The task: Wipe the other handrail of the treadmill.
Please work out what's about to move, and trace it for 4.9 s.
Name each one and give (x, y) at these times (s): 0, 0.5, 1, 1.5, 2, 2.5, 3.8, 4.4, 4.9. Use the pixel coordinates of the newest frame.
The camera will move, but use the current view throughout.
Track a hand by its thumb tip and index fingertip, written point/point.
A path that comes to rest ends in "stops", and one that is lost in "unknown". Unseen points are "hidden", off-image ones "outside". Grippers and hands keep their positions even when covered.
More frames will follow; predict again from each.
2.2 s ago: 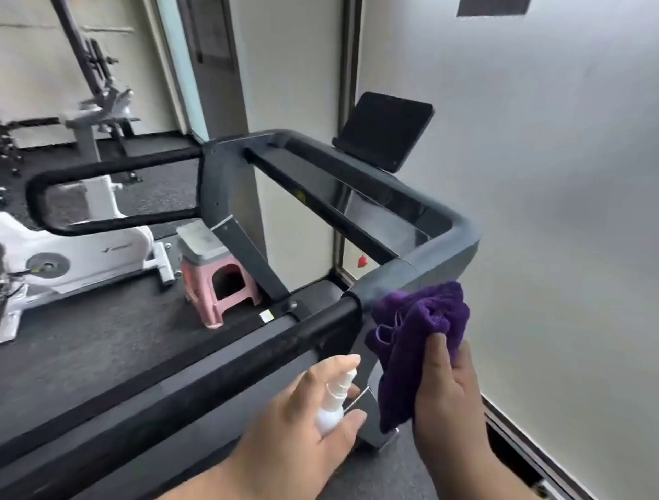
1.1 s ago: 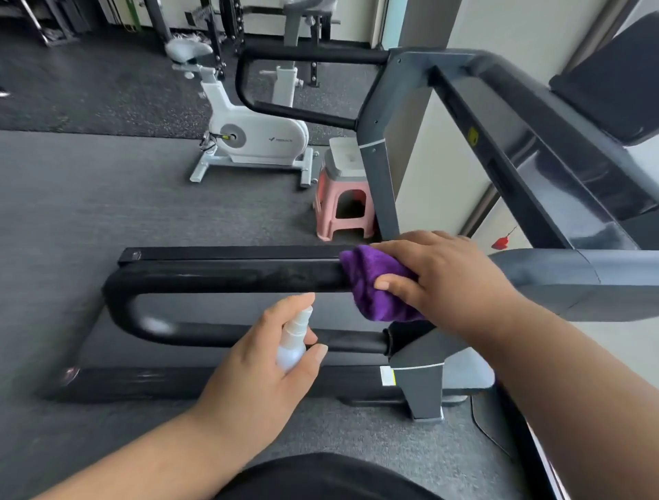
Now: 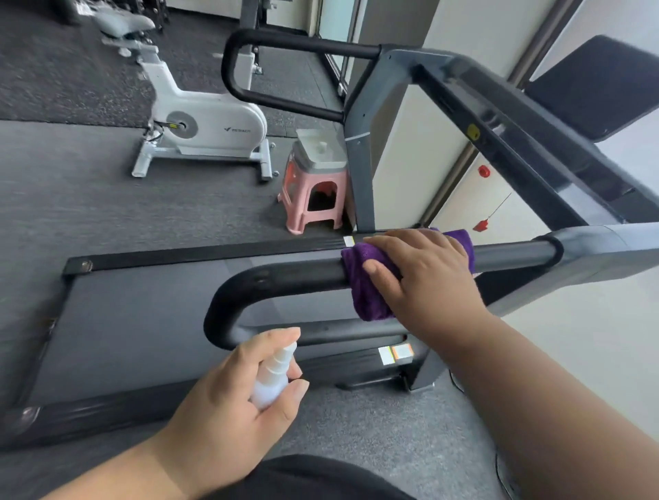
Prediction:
small white spray bottle: (268, 388) (189, 441) (145, 443) (209, 422) (246, 417) (354, 392) (470, 298) (204, 343) (146, 358)
purple cloth: (371, 278) (263, 272) (225, 300) (274, 291) (270, 287) (386, 274) (473, 250) (303, 282) (267, 269)
left hand: (306, 385)/(301, 321) (236, 424)/(217, 355) (190, 428)/(163, 371) (244, 415)/(226, 354) (284, 412)/(274, 352) (385, 390)/(373, 333) (483, 301)/(498, 248) (243, 339)/(226, 282) (188, 360)/(167, 292)
right hand: (366, 259)/(365, 243) (203, 329)/(205, 328) (213, 305)/(228, 278) (273, 301)/(270, 260) (264, 289)/(274, 252) (396, 262)/(390, 240) (401, 306)/(399, 234) (293, 307)/(304, 248) (231, 336)/(212, 293)

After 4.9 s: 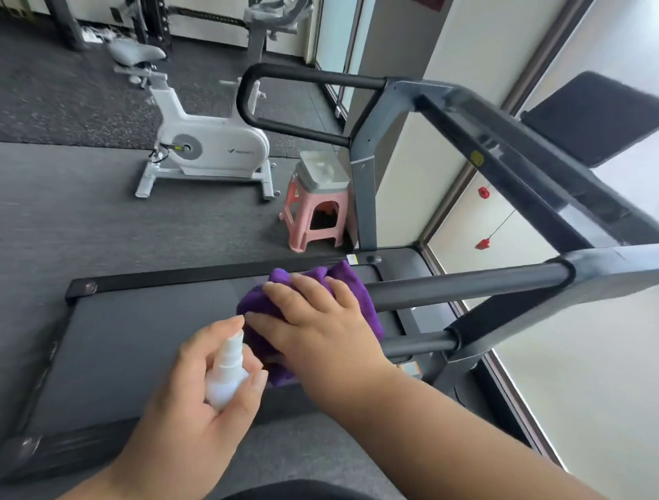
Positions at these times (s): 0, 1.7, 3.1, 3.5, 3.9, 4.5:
small white spray bottle: (224, 383) (405, 345) (566, 267) (558, 268) (486, 278) (328, 314)
purple cloth: (309, 294) (503, 279) (649, 252) (618, 257) (607, 259) (511, 269)
left hand: (258, 385)/(243, 321) (429, 352)/(407, 294) (560, 276)/(578, 248) (552, 278)/(566, 252) (485, 283)/(493, 259) (332, 320)/(331, 293)
right hand: (277, 360)/(259, 317) (511, 259)/(500, 256) (648, 254)/(651, 228) (616, 262)/(620, 236) (613, 262)/(601, 235) (515, 277)/(502, 242)

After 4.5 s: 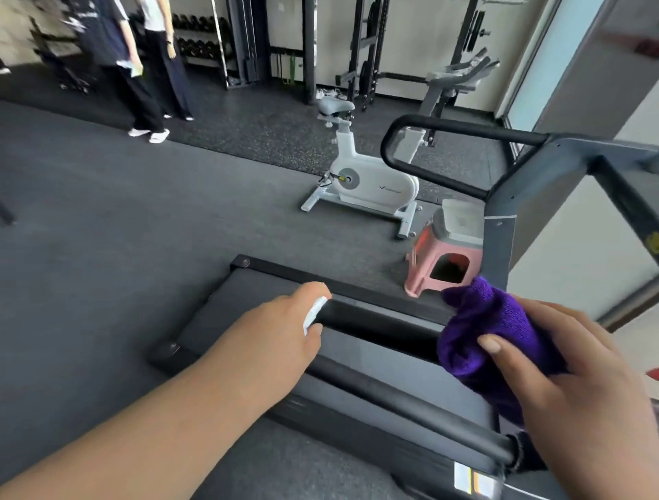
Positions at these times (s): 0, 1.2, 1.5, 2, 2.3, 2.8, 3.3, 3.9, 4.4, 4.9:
small white spray bottle: (313, 314) (222, 284) (229, 288) (231, 301) (241, 310) (300, 334) (386, 347) (402, 294) (383, 287) (346, 280)
purple cloth: (494, 340) (348, 314) (366, 334) (358, 321) (409, 348) (386, 339) (534, 388) (549, 395) (544, 394) (425, 352)
left hand: (316, 321)/(323, 298) (242, 287)/(244, 250) (247, 299)/(257, 263) (250, 301)/(262, 253) (256, 322)/(278, 271) (330, 369)/(351, 319) (408, 384)/(450, 333) (429, 314)/(447, 265) (409, 302)/(430, 259) (373, 293)/(392, 251)
right hand: (494, 350)/(496, 307) (268, 321)/(278, 313) (353, 328)/(378, 304) (270, 315)/(286, 307) (406, 316)/(424, 322) (381, 324)/(407, 313) (537, 348)/(535, 347) (552, 347)/(551, 345) (545, 349)/(547, 345) (401, 336)/(433, 320)

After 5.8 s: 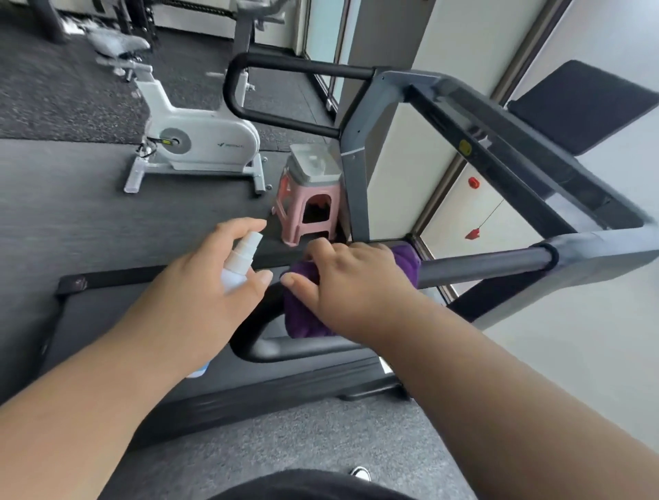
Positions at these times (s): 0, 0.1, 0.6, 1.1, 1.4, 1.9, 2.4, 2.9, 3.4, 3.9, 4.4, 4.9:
small white spray bottle: (233, 277) (230, 284) (176, 311) (170, 325) (153, 336) (160, 330) (213, 326) (256, 323) (368, 304) (412, 318) (450, 347) (423, 323)
purple cloth: (307, 299) (295, 294) (323, 294) (279, 298) (282, 305) (297, 288) (337, 293) (305, 293) (439, 276) (463, 277) (484, 332) (449, 322)
left hand: (266, 275)/(267, 230) (263, 280)/(262, 235) (214, 302)/(206, 253) (206, 316)/(198, 265) (186, 325)/(175, 280) (198, 322)/(186, 273) (246, 324)/(242, 274) (290, 325)/(289, 272) (397, 310)/(392, 259) (434, 323)/(431, 276) (480, 362)/(473, 307) (443, 329)/(440, 297)
right hand: (286, 273)/(319, 261) (270, 294)/(306, 264) (313, 313)/(310, 256) (223, 363)/(210, 344) (277, 327)/(262, 269) (222, 351)/(219, 334) (339, 319)/(329, 250) (286, 330)/(300, 256) (442, 291)/(429, 239) (461, 286)/(456, 243) (477, 345)/(486, 304) (450, 337)/(453, 303)

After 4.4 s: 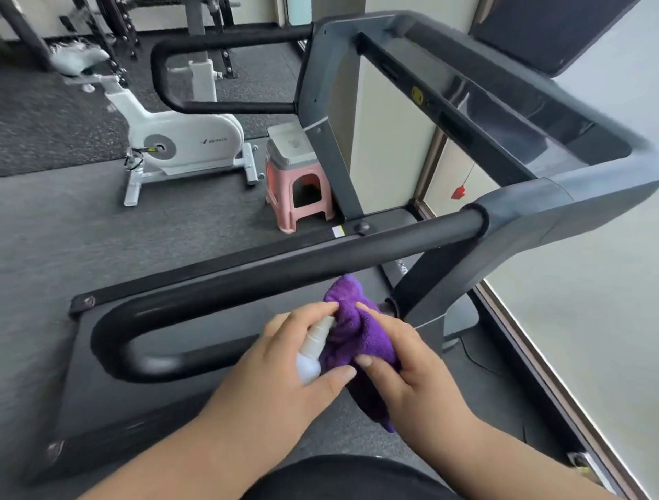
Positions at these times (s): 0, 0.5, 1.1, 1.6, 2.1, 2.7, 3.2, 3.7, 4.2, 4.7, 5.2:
small white spray bottle: (308, 364) (325, 324) (252, 339) (243, 354) (172, 396) (76, 431) (114, 425) (71, 454) (149, 431) (254, 386) (275, 371)
purple cloth: (358, 338) (368, 316) (339, 320) (320, 320) (252, 343) (164, 359) (253, 350) (160, 357) (196, 357) (346, 327) (295, 344)
left hand: (351, 377)/(341, 310) (351, 328)/(347, 291) (272, 329)/(265, 324) (266, 345)/(255, 313) (200, 389)/(189, 347) (112, 421)/(96, 376) (154, 419)/(144, 378) (117, 445)/(106, 399) (188, 429)/(184, 384) (278, 392)/(285, 345) (301, 373)/(296, 327)
right hand: (356, 353)/(354, 305) (376, 332)/(366, 295) (335, 338)/(331, 300) (319, 330)/(328, 314) (238, 347)/(248, 332) (143, 365)/(146, 356) (252, 366)/(243, 320) (128, 377)/(129, 350) (214, 392)/(183, 342) (349, 339)/(336, 299) (304, 351)/(281, 310)

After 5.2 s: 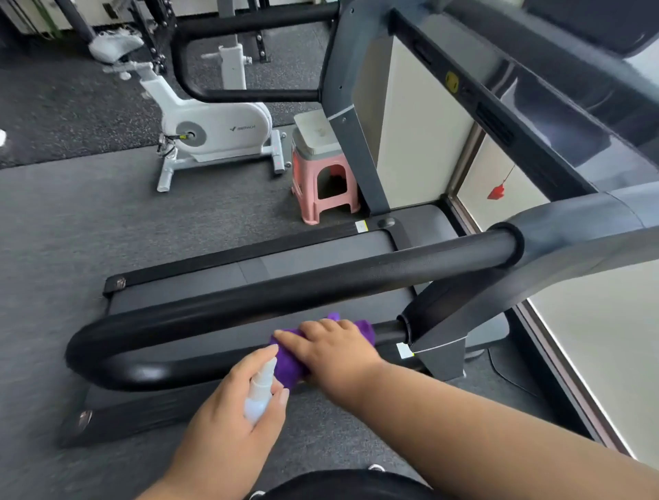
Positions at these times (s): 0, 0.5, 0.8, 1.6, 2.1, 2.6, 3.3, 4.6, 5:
small white spray bottle: (256, 403) (219, 435) (138, 462) (168, 436) (127, 468) (33, 495) (30, 480) (54, 452) (115, 439)
purple cloth: (293, 359) (303, 354) (171, 377) (342, 346) (230, 370) (136, 378) (200, 373) (208, 371) (201, 359)
left hand: (288, 404)/(282, 356) (251, 430)/(243, 379) (177, 456)/(164, 403) (198, 442)/(209, 386) (171, 467)/(159, 419) (79, 490)/(75, 432) (67, 488)/(74, 430) (88, 453)/(86, 400) (148, 448)/(144, 396)
right hand: (303, 367)/(280, 322) (304, 372)/(294, 322) (178, 392)/(170, 341) (346, 362)/(333, 312) (239, 390)/(222, 337) (97, 401)/(120, 358) (222, 392)/(194, 345) (145, 411)/(172, 345) (194, 396)/(188, 346)

